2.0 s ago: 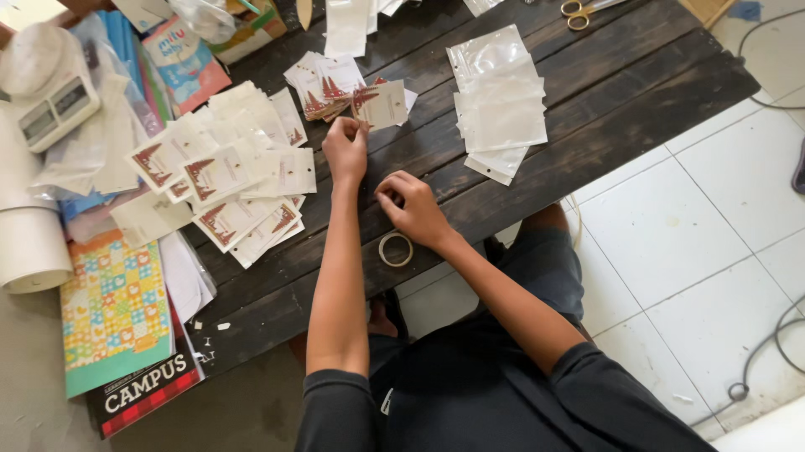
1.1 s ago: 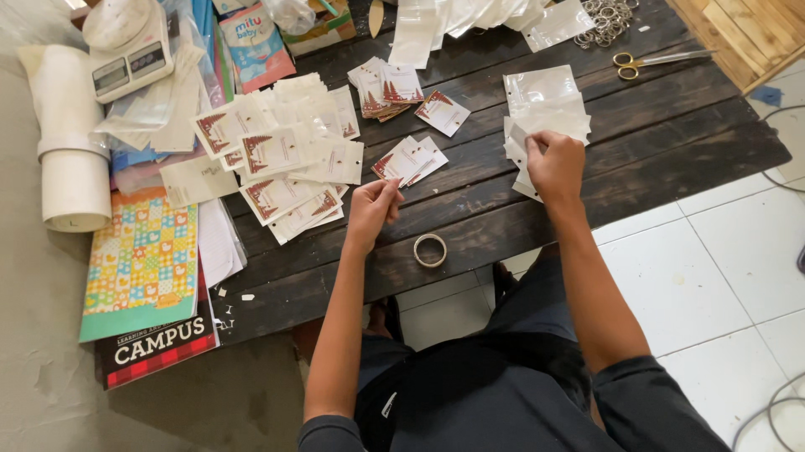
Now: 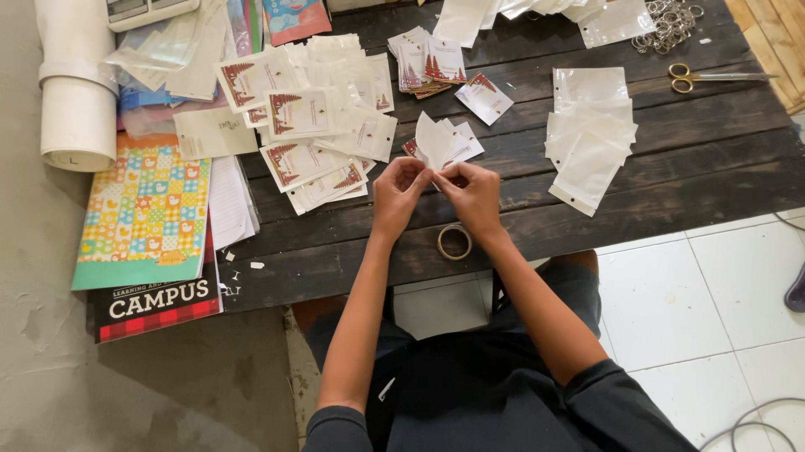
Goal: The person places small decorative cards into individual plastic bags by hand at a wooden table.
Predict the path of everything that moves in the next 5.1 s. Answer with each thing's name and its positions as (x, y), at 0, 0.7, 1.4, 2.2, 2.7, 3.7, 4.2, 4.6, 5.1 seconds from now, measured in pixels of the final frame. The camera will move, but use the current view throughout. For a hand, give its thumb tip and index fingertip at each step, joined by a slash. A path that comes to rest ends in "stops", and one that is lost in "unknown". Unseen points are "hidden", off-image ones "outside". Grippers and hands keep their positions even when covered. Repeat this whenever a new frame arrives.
small stack of red-and-white cards: (460, 142) (460, 142) (460, 142) (460, 142) (460, 142) (431, 147) (444, 147) (453, 146) (451, 158)
clear plastic bag: (434, 142) (452, 149) (444, 148) (407, 180) (414, 168) (373, 168) stops
card with red tree print: hidden hidden hidden hidden hidden hidden (443, 145) (459, 142) (474, 153)
left hand: (431, 169)/(423, 165) (422, 178)/(422, 176) (422, 184)/(421, 190) (408, 178)/(425, 169) (413, 179)/(432, 168) (368, 169)/(388, 154) (361, 174)/(386, 148) (364, 174)/(374, 146) (363, 176)/(371, 149)
right hand: (431, 175)/(435, 175) (441, 174)/(447, 178) (431, 170)/(444, 172) (424, 197)/(425, 209) (428, 188)/(439, 202) (429, 159)/(455, 126) (452, 146)/(467, 131) (468, 151)/(477, 153) (482, 166)/(483, 165)

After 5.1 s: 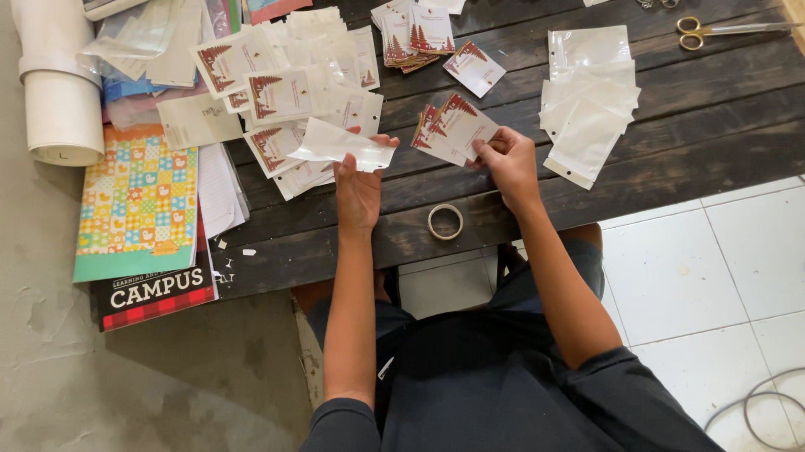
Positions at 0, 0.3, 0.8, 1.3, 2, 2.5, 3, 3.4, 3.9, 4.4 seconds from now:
clear plastic bag: (342, 146) (344, 146) (342, 148) (355, 157) (361, 159) (367, 161) (350, 156) (349, 148) (341, 143) (350, 143)
card with red tree print: (464, 127) (472, 128) (425, 174) (433, 171) (437, 171) (440, 171) (421, 175) (415, 178) (388, 168) (371, 177)
left hand: (346, 157)/(354, 128) (347, 156)/(355, 125) (361, 167)/(354, 125) (387, 187)/(371, 128) (395, 190)/(379, 130) (405, 193)/(385, 131) (396, 193)/(383, 131) (388, 193)/(396, 130) (354, 189)/(393, 132) (346, 176)/(393, 142)
right hand: (472, 140)/(474, 139) (485, 140)/(490, 140) (448, 178)/(442, 171) (454, 173)/(449, 162) (459, 172)/(457, 162) (438, 171)/(445, 169) (426, 177)/(424, 173) (422, 182)/(419, 175) (401, 194)/(400, 178) (379, 205)/(392, 132)

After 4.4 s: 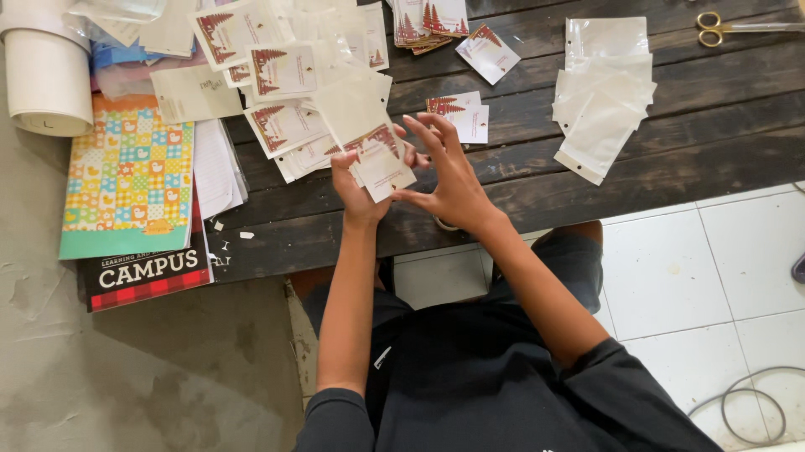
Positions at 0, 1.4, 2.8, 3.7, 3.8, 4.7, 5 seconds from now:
clear plastic bag: (358, 126) (397, 130) (406, 125) (401, 130) (414, 128) (300, 75) (266, 75)
card with red tree print: (380, 163) (402, 150) (406, 113) (392, 120) (407, 116) (287, 69) (252, 78)
left hand: (354, 160)/(403, 127) (368, 133)/(425, 130) (394, 136)/(431, 138) (412, 142)/(428, 141) (412, 140)/(417, 126) (319, 91)/(304, 89) (349, 80)/(377, 101)
right hand: (386, 193)/(405, 117) (418, 182)/(420, 135) (411, 154)/(413, 133) (429, 153)/(430, 110) (441, 154)/(437, 105) (443, 134)/(434, 154) (465, 119)/(447, 142)

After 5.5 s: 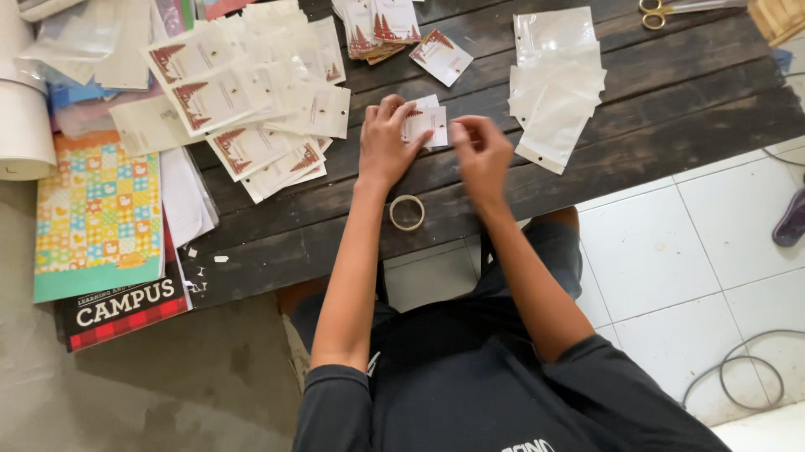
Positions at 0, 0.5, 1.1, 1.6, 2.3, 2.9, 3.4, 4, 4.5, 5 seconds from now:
clear plastic bag: (555, 129) (552, 113) (362, 147) (365, 146) (366, 152) (368, 160) (360, 155) (354, 157) (368, 158) (422, 163)
left hand: (428, 134)/(413, 105) (405, 117)/(398, 102) (348, 141)/(387, 136) (378, 183)/(393, 131) (391, 195)/(388, 136) (399, 197)/(388, 124) (384, 196)/(375, 121) (377, 190)/(363, 123) (361, 173)/(352, 110) (423, 184)/(409, 179)
right hand: (455, 123)/(455, 119) (534, 149)/(536, 142) (384, 183)/(384, 147) (403, 166)/(404, 174) (414, 155)/(406, 169) (417, 154)/(407, 169) (411, 165)/(406, 174) (403, 175)/(398, 179) (414, 160)/(420, 173) (410, 172)/(419, 187)

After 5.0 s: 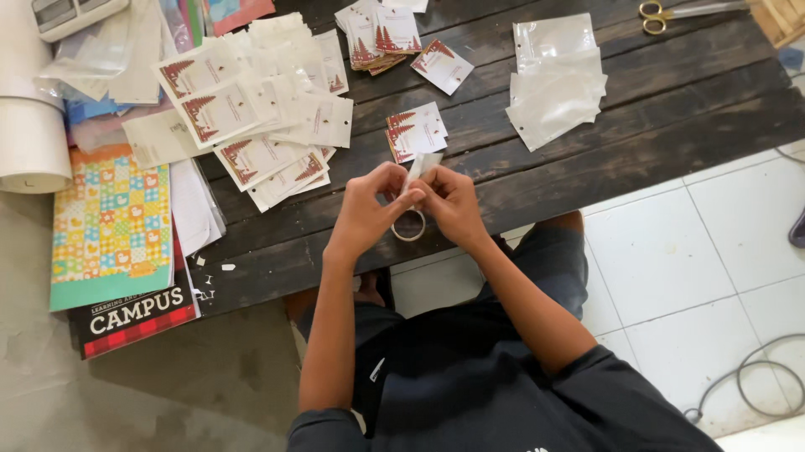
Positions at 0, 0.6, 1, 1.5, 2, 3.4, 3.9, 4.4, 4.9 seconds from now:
clear plastic bag: (421, 172) (406, 185) (409, 175) (394, 162) (394, 171) (372, 195) (322, 179) (309, 181) (305, 184)
left hand: (423, 193)/(409, 188) (395, 194)/(386, 207) (405, 190)/(399, 207) (418, 199)/(415, 214) (427, 214)/(417, 219) (338, 222)/(350, 153) (324, 204)/(328, 154) (327, 202)/(311, 162) (328, 209)/(315, 166)
right hand: (410, 181)/(420, 196) (411, 193)/(417, 205) (413, 186)/(424, 196) (411, 176)/(408, 170) (407, 173)/(408, 173) (394, 195)/(395, 200) (430, 160)/(422, 157) (420, 150)/(437, 119) (419, 151)/(439, 128)

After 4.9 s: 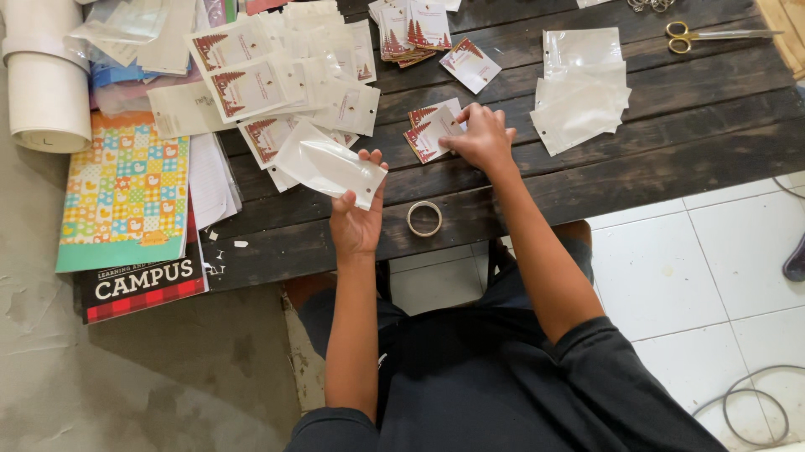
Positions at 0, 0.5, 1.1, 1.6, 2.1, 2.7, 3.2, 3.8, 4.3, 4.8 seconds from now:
clear plastic bag: (330, 164) (319, 167) (329, 176) (343, 180) (345, 180) (358, 185) (351, 181) (338, 165) (393, 125) (402, 123)
card with red tree print: (434, 134) (412, 188) (407, 184) (417, 181) (417, 180) (425, 178) (420, 188) (406, 196) (435, 179) (436, 184)
left hand: (350, 191)/(339, 148) (344, 190)/(321, 149) (371, 204)/(329, 146) (387, 211)/(337, 148) (391, 212)/(342, 148) (411, 213)/(359, 147) (393, 225)/(361, 146) (374, 203)/(387, 156) (397, 177)/(407, 186) (398, 181)/(407, 192)
right hand: (439, 145)/(461, 125) (428, 195)/(426, 193) (421, 189)/(418, 187) (431, 186)/(430, 182) (430, 182)/(430, 180) (437, 180)/(436, 178) (431, 195)/(429, 199) (413, 205)/(418, 210) (437, 192)/(442, 195) (436, 194)/(436, 203)

